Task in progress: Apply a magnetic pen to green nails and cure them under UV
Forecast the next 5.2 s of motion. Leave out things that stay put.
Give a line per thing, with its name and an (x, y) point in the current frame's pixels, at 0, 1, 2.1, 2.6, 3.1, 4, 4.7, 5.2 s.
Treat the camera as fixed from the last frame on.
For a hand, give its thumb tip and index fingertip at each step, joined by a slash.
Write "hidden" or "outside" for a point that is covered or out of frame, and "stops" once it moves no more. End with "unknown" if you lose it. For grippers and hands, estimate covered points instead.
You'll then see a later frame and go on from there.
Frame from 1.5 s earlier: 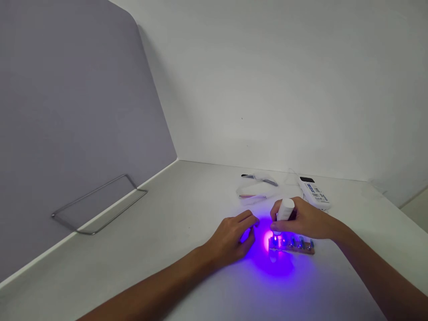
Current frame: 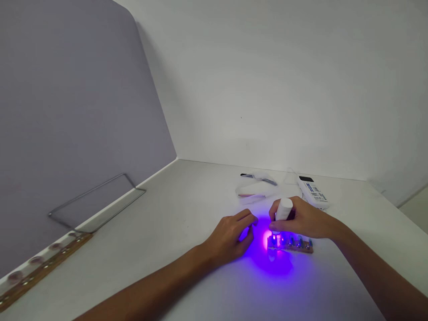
small white handheld UV lamp: (283, 212) (283, 212) (283, 212) (283, 212) (283, 212) (289, 215) (287, 221) (290, 216)
left hand: (248, 228)/(257, 229) (249, 227)/(258, 230) (248, 230)/(256, 233) (248, 230)/(256, 233) (248, 231)/(256, 234) (264, 238)/(271, 227) (256, 229)/(256, 235) (255, 227)/(257, 232)
right hand: (270, 229)/(276, 226) (270, 229)/(276, 226) (270, 230)/(276, 226) (270, 230)/(276, 227) (270, 230)/(276, 226) (275, 226)/(278, 219) (282, 222)/(293, 232) (286, 217)/(293, 228)

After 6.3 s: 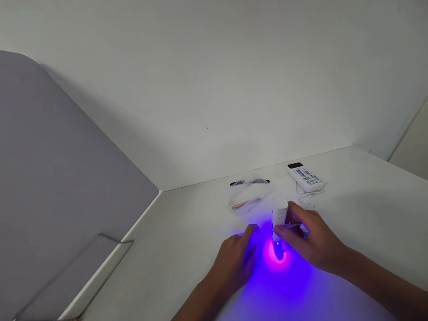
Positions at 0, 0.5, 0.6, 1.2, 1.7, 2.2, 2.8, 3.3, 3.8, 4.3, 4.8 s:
left hand: (252, 248)/(259, 236) (256, 246)/(258, 251) (255, 248)/(258, 250) (257, 248)/(260, 249) (258, 246)/(258, 251) (258, 247)/(259, 251) (259, 246)/(259, 252) (260, 246)/(258, 255) (261, 244)/(259, 253) (260, 245)/(259, 252) (258, 246)/(258, 252)
right hand: (274, 228)/(281, 234) (274, 227)/(280, 228) (274, 228)/(280, 228) (276, 220)/(281, 227) (274, 225)/(280, 229) (273, 227)/(286, 233) stops

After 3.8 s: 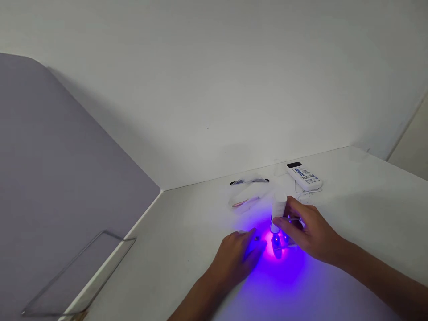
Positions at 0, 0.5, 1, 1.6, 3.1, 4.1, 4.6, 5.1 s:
left hand: (261, 240)/(259, 249) (260, 241)/(259, 248) (258, 242)/(258, 248) (258, 242)/(258, 248) (257, 245)/(258, 248) (256, 245)/(259, 248) (253, 247)/(258, 247) (253, 247)/(258, 247)

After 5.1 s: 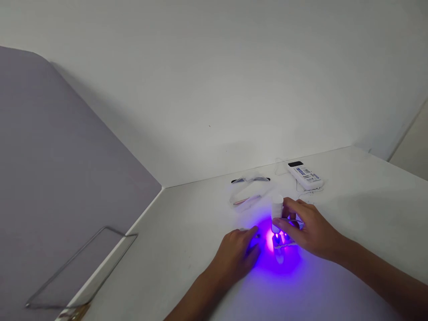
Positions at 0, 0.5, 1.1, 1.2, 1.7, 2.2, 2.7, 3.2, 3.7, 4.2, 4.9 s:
left hand: (253, 245)/(259, 245) (253, 245)/(258, 245) (253, 245)/(259, 244) (253, 245)/(259, 244) (254, 244)/(259, 244) (254, 245)/(259, 244) (254, 244)/(259, 244) (254, 243)/(261, 242) (254, 243)/(258, 246) (256, 242)/(259, 246) (245, 232)/(249, 240)

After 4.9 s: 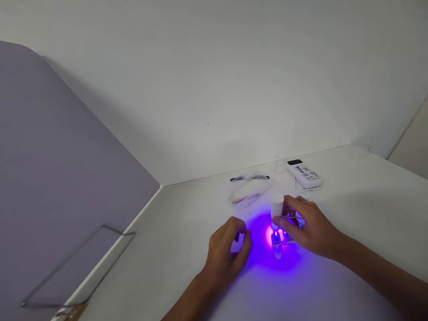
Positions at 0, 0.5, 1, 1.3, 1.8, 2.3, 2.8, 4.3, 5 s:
left hand: (245, 230)/(248, 238) (242, 233)/(247, 240) (246, 231)/(250, 238) (252, 241)/(257, 254) (253, 264)/(261, 270) (260, 261)/(265, 263) (258, 260)/(266, 260) (255, 258)/(269, 251) (268, 257)/(270, 254)

